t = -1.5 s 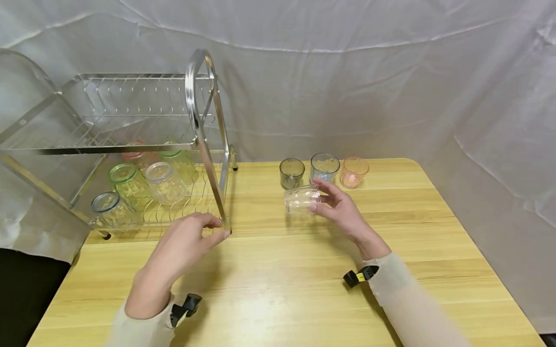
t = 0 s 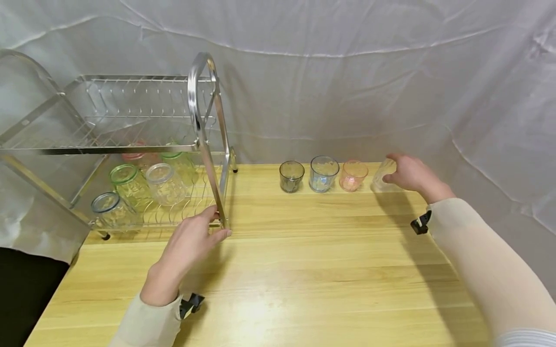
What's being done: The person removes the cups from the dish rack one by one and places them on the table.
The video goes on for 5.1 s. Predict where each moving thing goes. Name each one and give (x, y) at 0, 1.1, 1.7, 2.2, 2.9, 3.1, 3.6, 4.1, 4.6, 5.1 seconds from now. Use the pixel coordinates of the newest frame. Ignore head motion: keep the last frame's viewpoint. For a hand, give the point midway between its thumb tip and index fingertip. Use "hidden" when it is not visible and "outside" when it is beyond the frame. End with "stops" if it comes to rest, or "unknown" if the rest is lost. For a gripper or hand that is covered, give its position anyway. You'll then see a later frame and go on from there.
left hand: (228, 222) (227, 222) (228, 222) (227, 220) (176, 176) (174, 172) (175, 175) (173, 178) stops

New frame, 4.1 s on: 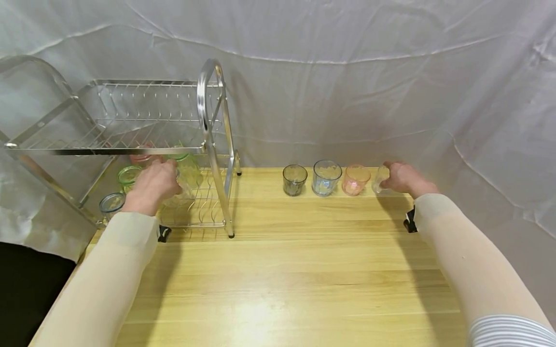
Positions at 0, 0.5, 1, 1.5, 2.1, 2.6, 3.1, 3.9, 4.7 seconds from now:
large clear cup: (177, 189) (175, 187) (174, 186) (172, 193) (177, 219) (210, 234) (252, 229) (274, 224) (292, 212)
left hand: (179, 180) (180, 176) (178, 179) (176, 186) (180, 211) (212, 233) (253, 227) (270, 225) (247, 228)
right hand: (384, 174) (383, 173) (384, 171) (383, 169) (369, 173) (341, 189) (314, 202) (288, 217) (305, 204)

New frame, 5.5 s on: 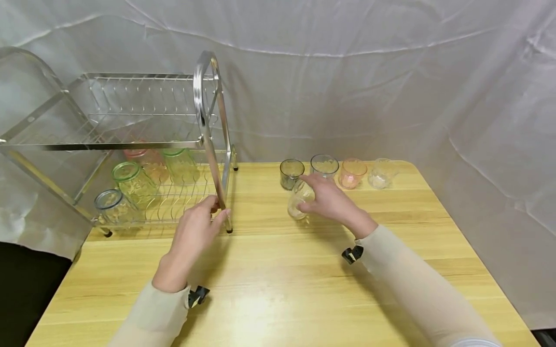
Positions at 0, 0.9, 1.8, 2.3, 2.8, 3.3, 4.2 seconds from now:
left hand: (228, 208) (228, 208) (228, 208) (222, 205) (192, 174) (183, 154) (189, 151)

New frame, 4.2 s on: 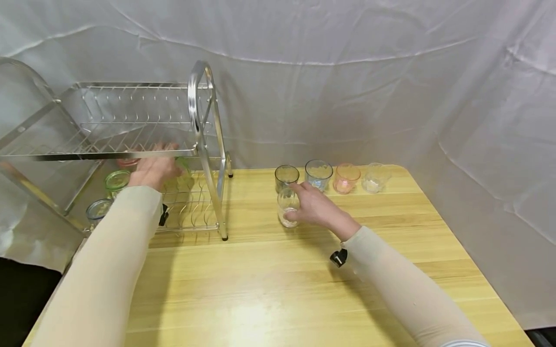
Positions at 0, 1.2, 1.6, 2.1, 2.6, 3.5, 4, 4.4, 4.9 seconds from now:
translucent green cup: (178, 172) (173, 177) (169, 190) (176, 227) (219, 240) (276, 229) (279, 228) (303, 221) (333, 210)
left hand: (183, 158) (174, 173) (171, 185) (178, 215) (219, 233) (268, 230) (266, 229) (233, 227) (215, 209)
right hand: (288, 199) (288, 199) (288, 200) (293, 197) (302, 198) (288, 221) (291, 220) (314, 213) (334, 202)

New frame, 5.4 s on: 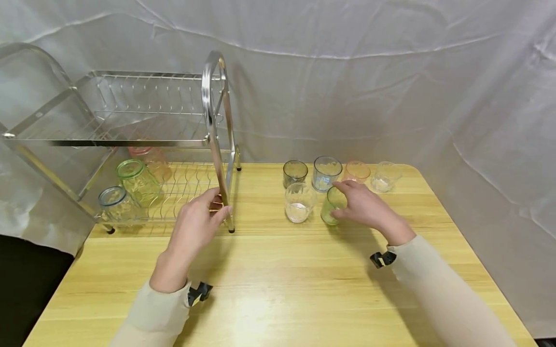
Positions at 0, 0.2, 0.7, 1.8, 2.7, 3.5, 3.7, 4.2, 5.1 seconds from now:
left hand: (230, 201) (230, 200) (230, 200) (230, 201) (223, 200) (150, 182) (135, 185) (130, 196) (127, 196)

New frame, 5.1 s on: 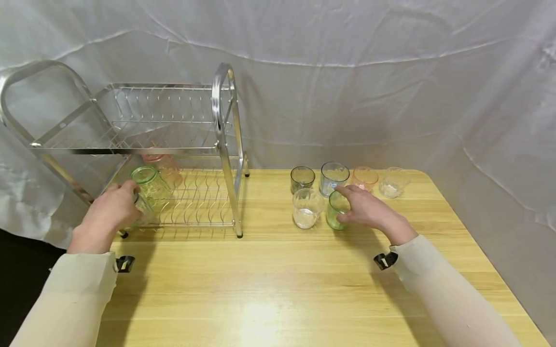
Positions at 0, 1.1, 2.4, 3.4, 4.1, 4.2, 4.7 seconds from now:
translucent blue-gray cup: (142, 210) (175, 211) (278, 229) (290, 229) (338, 229) (348, 230) (383, 219)
left hand: (140, 201) (175, 208) (277, 231) (273, 235) (221, 218) (221, 211) (236, 204)
right hand: (338, 201) (342, 197) (296, 222) (300, 228) (342, 225) (351, 225) (381, 212)

